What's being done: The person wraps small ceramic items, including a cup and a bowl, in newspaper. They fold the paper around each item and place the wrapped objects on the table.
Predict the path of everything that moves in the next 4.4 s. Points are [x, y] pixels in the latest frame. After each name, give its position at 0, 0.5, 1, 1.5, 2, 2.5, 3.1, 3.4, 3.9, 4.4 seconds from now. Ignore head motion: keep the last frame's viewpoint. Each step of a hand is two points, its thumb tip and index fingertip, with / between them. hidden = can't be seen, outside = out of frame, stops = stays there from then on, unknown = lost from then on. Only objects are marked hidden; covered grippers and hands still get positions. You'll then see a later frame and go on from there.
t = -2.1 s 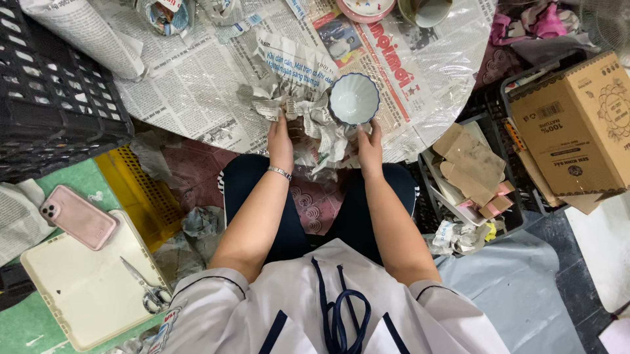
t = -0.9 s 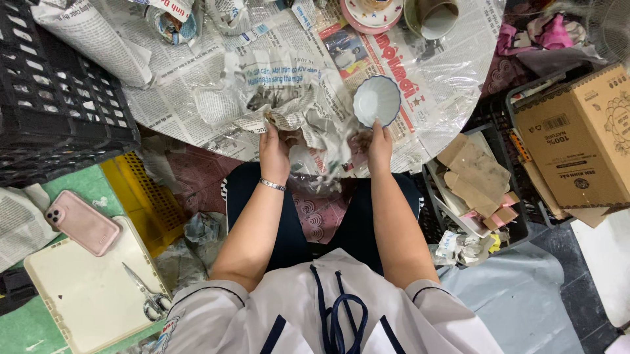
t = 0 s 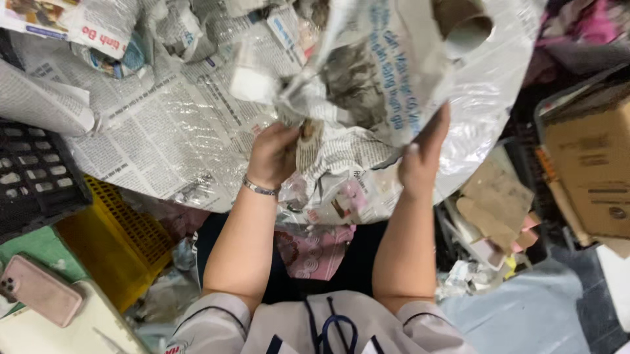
crumpled newspaper sheet: [349, 84] [332, 83] [342, 87] [358, 112] [381, 280] [404, 353] [385, 325] [390, 323] [390, 327] [388, 304]
left hand: [288, 126]/[296, 127] [257, 101]/[270, 90] [279, 122]/[258, 71] [304, 114]/[263, 60] [358, 305]/[391, 286] outside [331, 337]/[362, 337] [332, 341]/[357, 344] outside/[347, 340] [347, 334]/[348, 314]
right hand: [411, 136]/[445, 89] [406, 118]/[405, 116] [414, 91]/[435, 73] [412, 107]/[466, 71] [427, 311]/[435, 317] outside/[418, 353] [418, 349]/[427, 321] [425, 343]/[437, 307] [416, 332]/[419, 313] [414, 307]/[418, 289]

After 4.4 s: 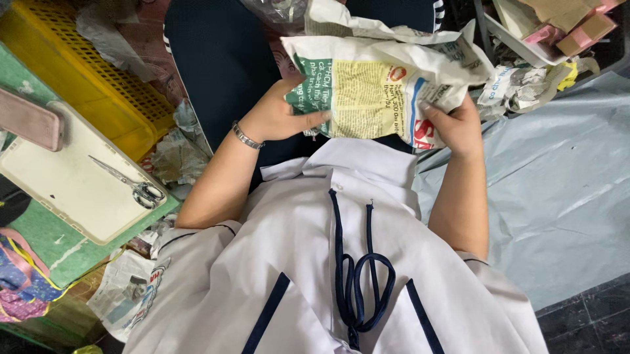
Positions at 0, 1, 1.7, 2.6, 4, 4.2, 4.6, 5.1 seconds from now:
crumpled newspaper sheet: [384, 87] outside outside outside outside outside [366, 77] [393, 99]
left hand: [326, 116]/[329, 97] outside outside outside outside unknown
right hand: [423, 99]/[431, 74] outside outside outside outside outside [443, 133]/[447, 132] [459, 122]/[453, 113]

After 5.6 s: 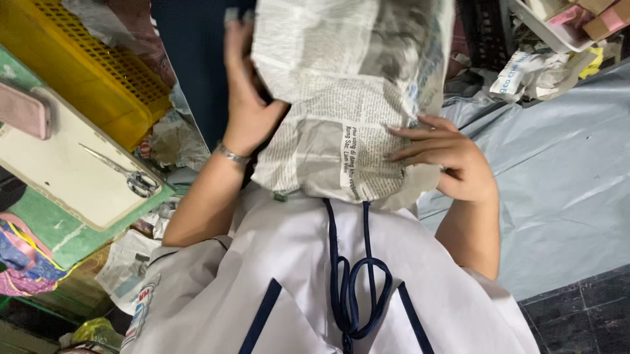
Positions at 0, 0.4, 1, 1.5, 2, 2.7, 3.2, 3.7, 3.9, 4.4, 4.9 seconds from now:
crumpled newspaper sheet: [349, 103] [372, 94] [381, 55] [378, 64] [377, 60] [379, 66] [391, 58] [394, 42] [402, 33] [391, 47] [385, 35]
left hand: [307, 89]/[262, 31] [302, 115]/[325, 114] [287, 64]/[297, 64] [317, 83]/[312, 65] [315, 113]/[240, 67] [334, 109]/[321, 86] [423, 114]/[436, 69] [419, 115]/[430, 51] [407, 96]/[430, 51] [393, 33]/outside [411, 118]/[431, 65]
right hand: [420, 175]/[409, 168] [448, 87]/[435, 78] [434, 104]/[434, 79] [427, 95]/[435, 67] [430, 99]/[438, 73] [437, 96]/[430, 85] [439, 95]/[425, 93] [410, 134]/[416, 128] [389, 62]/[397, 25] [440, 12]/outside [463, 23]/outside

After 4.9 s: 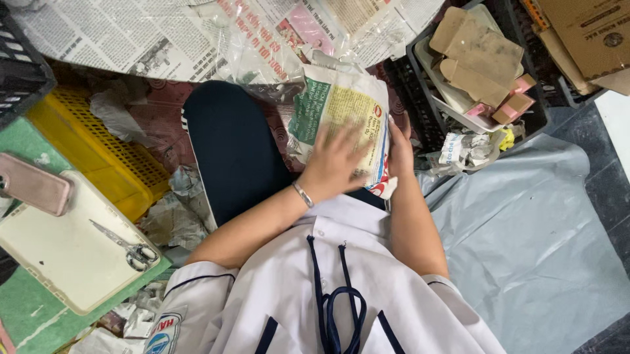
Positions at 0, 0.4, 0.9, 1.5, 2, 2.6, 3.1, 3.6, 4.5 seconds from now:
crumpled newspaper sheet: [343, 126] [363, 125] [367, 137] [356, 163] [347, 158] [347, 149] [341, 148] [342, 166] [348, 178]
left hand: [369, 177]/[373, 140] [365, 183]/[382, 156] [356, 186]/[381, 169] [309, 199]/[338, 211] [321, 201]/[341, 200] [327, 220]/[343, 208] [342, 223]/[353, 199] [326, 245]/[332, 237] [316, 231]/[352, 218]
right hand: [393, 117]/[402, 104] [419, 161]/[438, 133] [414, 204]/[404, 183] [404, 188]/[415, 168] [382, 186]/[374, 178] [387, 183]/[379, 178] [363, 197]/[406, 161] [413, 175]/[415, 157] [378, 159]/[397, 136]

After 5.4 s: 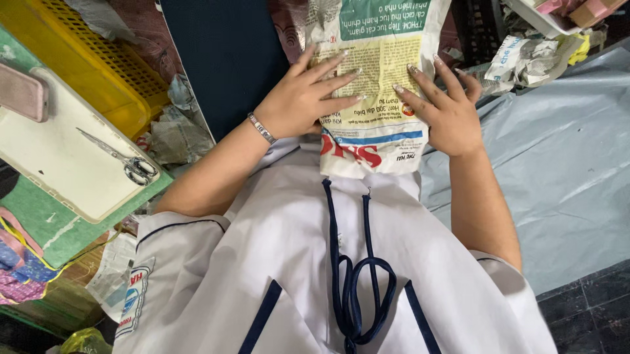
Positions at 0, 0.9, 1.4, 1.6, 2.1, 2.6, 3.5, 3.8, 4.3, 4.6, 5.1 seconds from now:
crumpled newspaper sheet: [374, 81] [393, 51] [421, 48] [431, 38] [414, 76] [428, 78] [428, 103] [411, 87] [412, 90] [447, 139] [414, 92]
left hand: [330, 128]/[359, 101] [354, 98]/[353, 70] [363, 77]/[349, 57] [349, 43]/outside [305, 67]/[303, 52] [321, 52]/[306, 54] [365, 95]/[345, 91] [380, 144]/[354, 144] [381, 153]/[353, 141] [390, 213]/[387, 189] [367, 131]/[419, 88]
right hand: [419, 105]/[400, 90] [438, 70]/[451, 50] [434, 85]/[470, 66] [428, 129]/[490, 66] [512, 72]/[513, 58] [545, 76]/[531, 70] [554, 104]/outside [471, 109]/[530, 60] [531, 66]/[596, 42] [473, 136]/[554, 60] [479, 144]/[518, 74]

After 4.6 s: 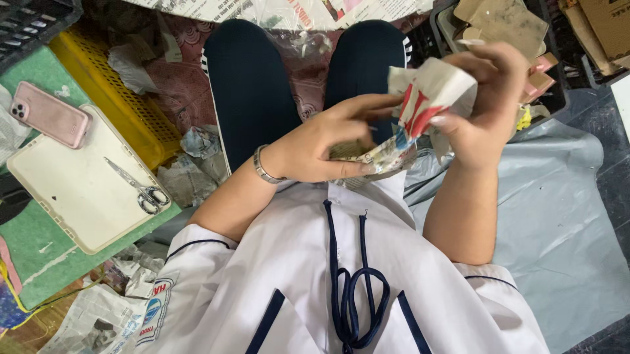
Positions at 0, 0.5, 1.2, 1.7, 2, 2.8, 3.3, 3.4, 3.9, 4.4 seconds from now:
crumpled newspaper sheet: [408, 120] [385, 96] [405, 90] [375, 105] [384, 112] [356, 115] [365, 123] [365, 122] [372, 98] [362, 99]
left hand: [371, 173]/[368, 157] [352, 126]/[387, 86] [342, 98]/[363, 90] [321, 89]/[333, 79] [340, 75]/[340, 61] [318, 143]/[353, 127] [319, 146]/[342, 127] [320, 155]/[339, 128] [323, 113]/[319, 122] [315, 94]/[309, 109]
right hand: [428, 123]/[471, 69] [436, 136]/[454, 84] [437, 126]/[476, 69] [419, 132]/[441, 96] [425, 117]/[460, 85] [406, 127]/[390, 113] [400, 142]/[396, 127] [401, 142]/[396, 126] [402, 117]/[401, 119] [405, 95]/[394, 108]

